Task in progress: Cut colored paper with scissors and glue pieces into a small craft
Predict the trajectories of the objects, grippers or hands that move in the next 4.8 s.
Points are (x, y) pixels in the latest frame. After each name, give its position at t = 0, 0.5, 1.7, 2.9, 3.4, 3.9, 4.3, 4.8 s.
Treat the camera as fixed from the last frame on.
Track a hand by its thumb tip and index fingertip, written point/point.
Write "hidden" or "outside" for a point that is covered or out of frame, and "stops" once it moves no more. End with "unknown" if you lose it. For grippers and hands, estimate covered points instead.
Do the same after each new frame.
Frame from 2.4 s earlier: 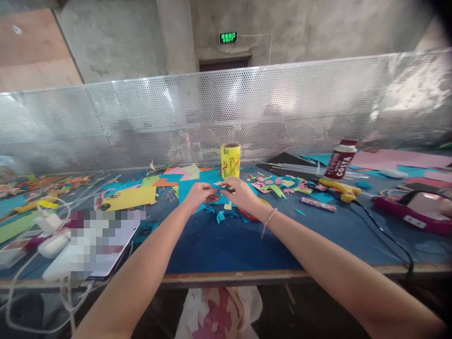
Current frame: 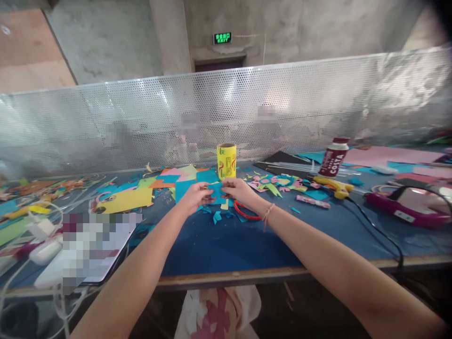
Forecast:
small blue paper piece: (216, 190) (216, 186) (217, 181) (217, 180) (217, 178) (218, 180) (218, 184) (218, 185)
left hand: (215, 191)/(211, 186) (214, 189)/(210, 185) (208, 184)/(212, 183) (212, 182)/(213, 180) (212, 181)/(212, 178) (214, 183)/(212, 177) (215, 187)/(211, 182) (217, 188)/(213, 184)
right hand: (221, 190)/(220, 189) (222, 187)/(221, 185) (229, 181)/(221, 180) (224, 179)/(224, 176) (224, 181)/(224, 175) (223, 183)/(223, 173) (223, 185)/(221, 177) (221, 188)/(221, 180)

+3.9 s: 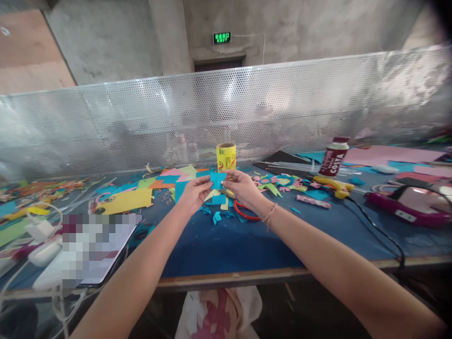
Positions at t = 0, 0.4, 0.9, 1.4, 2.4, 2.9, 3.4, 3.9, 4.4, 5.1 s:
left hand: (213, 183)/(211, 177) (214, 187)/(211, 182) (216, 189)/(213, 184) (216, 191)/(215, 185) (216, 189)/(212, 185) (216, 188)/(212, 185) (216, 189)/(213, 184) (216, 187)/(210, 185) (216, 186)/(213, 184) (220, 191)/(215, 185)
right hand: (222, 183)/(222, 173) (222, 186)/(221, 177) (220, 188)/(220, 180) (220, 191)/(221, 185) (220, 187)/(223, 183) (220, 189)/(222, 184) (221, 187)/(222, 182) (221, 186)/(227, 183) stops

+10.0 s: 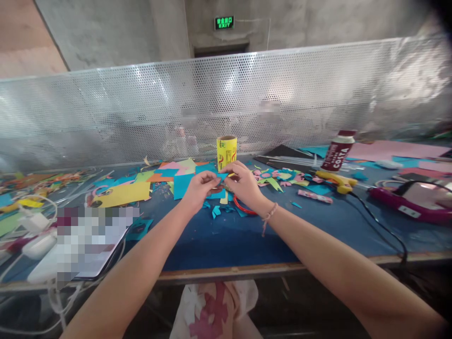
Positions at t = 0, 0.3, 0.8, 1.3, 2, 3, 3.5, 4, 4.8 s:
left hand: (222, 179)/(217, 180) (222, 180)/(217, 180) (219, 177)/(213, 179) (220, 180)/(215, 177) (216, 178)/(215, 181) (217, 178)/(214, 182) (214, 175)/(212, 181) (216, 177)/(216, 181) (215, 178)/(216, 180)
right hand: (228, 178)/(221, 175) (229, 179)/(222, 175) (225, 176)/(219, 173) (220, 175)/(219, 176) (219, 180)/(217, 176) (219, 177)/(216, 179) (219, 180)/(213, 175) (221, 179)/(215, 178) (224, 183)/(216, 182)

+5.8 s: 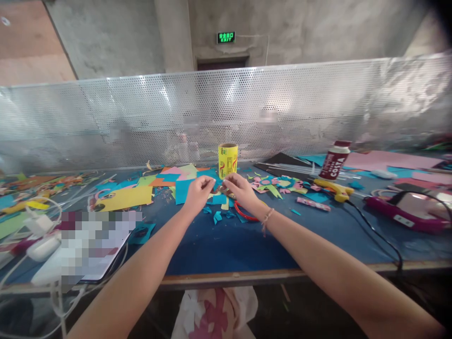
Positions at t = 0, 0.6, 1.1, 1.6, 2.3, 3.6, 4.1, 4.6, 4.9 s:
left hand: (217, 180)/(216, 184) (220, 186)/(219, 191) (216, 182)/(214, 184) (217, 185)/(214, 184) (222, 189)/(217, 188) (221, 187)/(218, 188) (222, 191)/(221, 193) (222, 190)/(218, 192) (221, 193)/(218, 194)
right hand: (225, 181)/(224, 183) (221, 189)/(224, 194) (221, 192)/(217, 183) (223, 187)/(221, 183) (223, 185)/(224, 186) (218, 186)/(220, 182) (218, 186)/(223, 191) (219, 184)/(219, 187) (218, 188)/(220, 190)

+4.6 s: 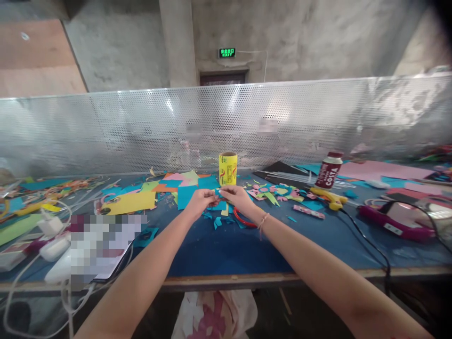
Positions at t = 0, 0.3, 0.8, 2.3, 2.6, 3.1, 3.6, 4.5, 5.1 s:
left hand: (222, 197)/(218, 199) (221, 199)/(218, 200) (222, 197)/(219, 201) (218, 189)/(214, 187) (218, 189)/(215, 188) (217, 189)/(215, 188) (218, 189)/(216, 189) (222, 191)/(220, 193) (217, 188)/(218, 190)

